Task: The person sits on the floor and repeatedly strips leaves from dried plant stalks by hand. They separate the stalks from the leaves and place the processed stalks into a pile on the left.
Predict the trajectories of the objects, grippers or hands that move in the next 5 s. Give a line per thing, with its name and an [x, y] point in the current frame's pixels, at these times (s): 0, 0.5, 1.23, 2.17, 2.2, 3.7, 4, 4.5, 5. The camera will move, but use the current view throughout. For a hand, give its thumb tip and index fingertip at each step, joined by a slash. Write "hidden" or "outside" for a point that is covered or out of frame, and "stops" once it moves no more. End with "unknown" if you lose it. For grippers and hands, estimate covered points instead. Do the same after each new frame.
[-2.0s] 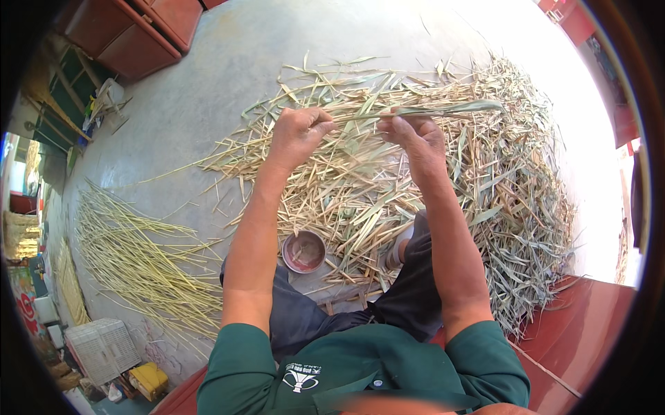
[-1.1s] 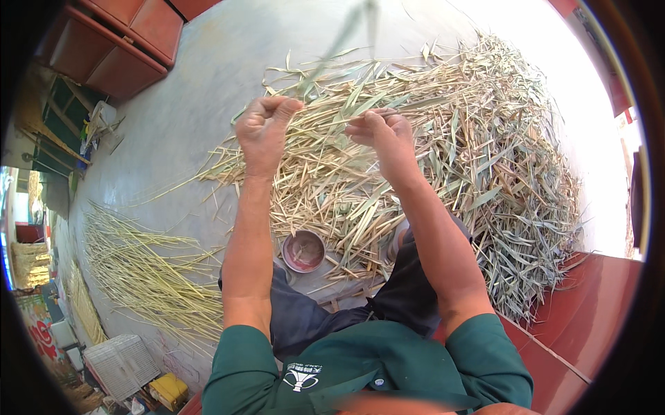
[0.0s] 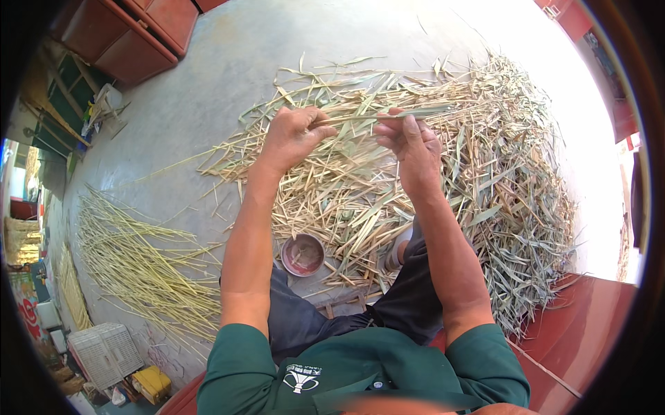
thin dried reed stalk: [312, 122] [302, 136] [282, 134] [282, 141] [282, 141] [199, 166] [152, 206] [160, 298] hidden
green reed leaf: [421, 112] [397, 106] [233, 51] hidden hidden hidden hidden hidden hidden
left hand: [333, 131]/[327, 126] [355, 136]/[352, 130] [234, 90]/[232, 94] [337, 137]/[326, 137] [338, 137]/[327, 137] [283, 157]/[278, 160] [192, 207]/[195, 210] [203, 325]/[198, 316] [242, 233]/[234, 223]
right hand: [410, 117]/[391, 112] [392, 119]/[385, 119] [391, 131]/[383, 130] [392, 115]/[386, 120] [394, 114]/[388, 121] [375, 126]/[369, 128] [353, 139]/[349, 139] [296, 203]/[292, 176] [266, 366]/[212, 334]

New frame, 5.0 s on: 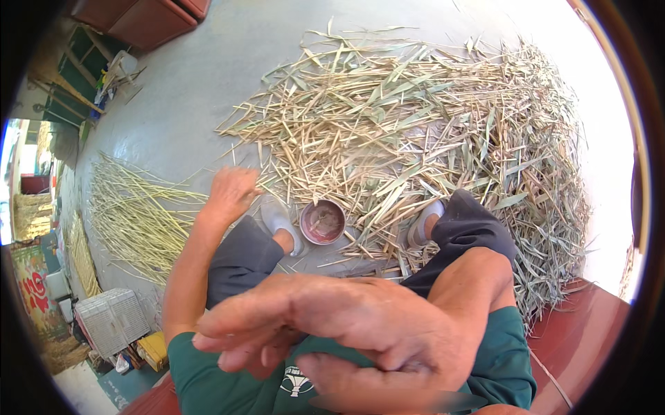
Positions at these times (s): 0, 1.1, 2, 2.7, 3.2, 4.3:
long dried reed stalk: hidden hidden [423, 94] [420, 87] [435, 67] [301, 46]
left hand: [262, 194]/[255, 183] [336, 236]/[335, 234] [327, 224]/[330, 223] [366, 89]/[356, 84] [239, 76]/[227, 71] [131, 226]/[126, 227]
right hand: [297, 363]/[228, 322] [422, 174]/[423, 174] [430, 85]/[429, 86] [411, 81]/[408, 94] [466, 69]/[453, 72] outside

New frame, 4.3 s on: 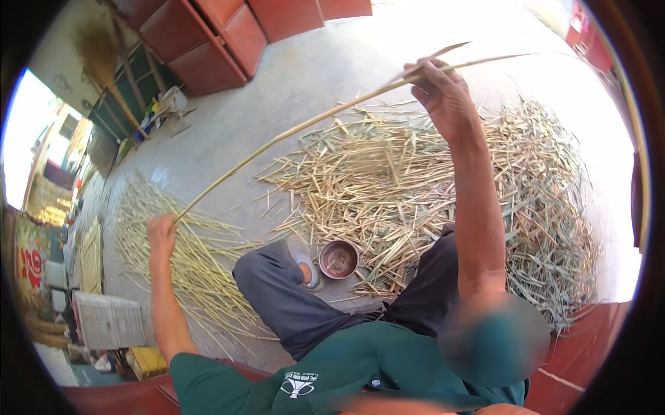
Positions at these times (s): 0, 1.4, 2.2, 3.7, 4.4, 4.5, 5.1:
long dried reed stalk: [332, 112] [397, 150] [403, 142] [410, 144] stops
left hand: [176, 227]/[172, 226] [328, 138]/[320, 138] [376, 154]/[372, 155] [373, 147]/[371, 139] [378, 160]/[377, 157] [377, 162]/[375, 159] [361, 141]/[356, 140]
right hand: [428, 65]/[416, 64] [449, 126]/[444, 128] [434, 126]/[432, 129] [447, 128]/[442, 129] [447, 132]/[444, 129] [445, 134]/[442, 131] [437, 129]/[436, 131]

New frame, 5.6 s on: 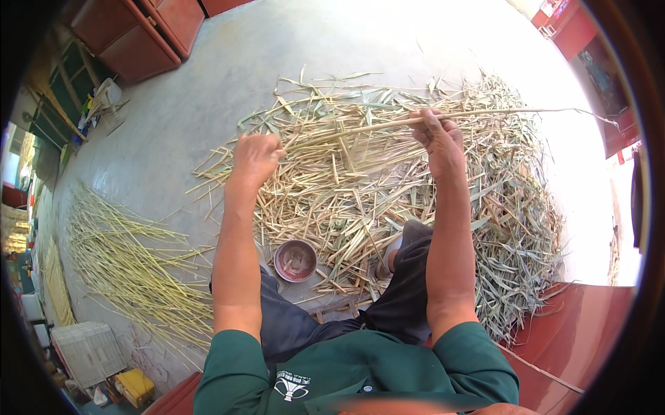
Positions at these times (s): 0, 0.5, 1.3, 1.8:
long dried reed stalk: [379, 126] [360, 136] [357, 141] [356, 141]
left hand: [284, 153]/[278, 152] [342, 148]/[335, 139] [304, 129]/[298, 125] [308, 132]/[306, 139]
right hand: [426, 111]/[419, 113] [383, 124]/[378, 127] [395, 125]/[389, 127] [401, 126]/[395, 121]

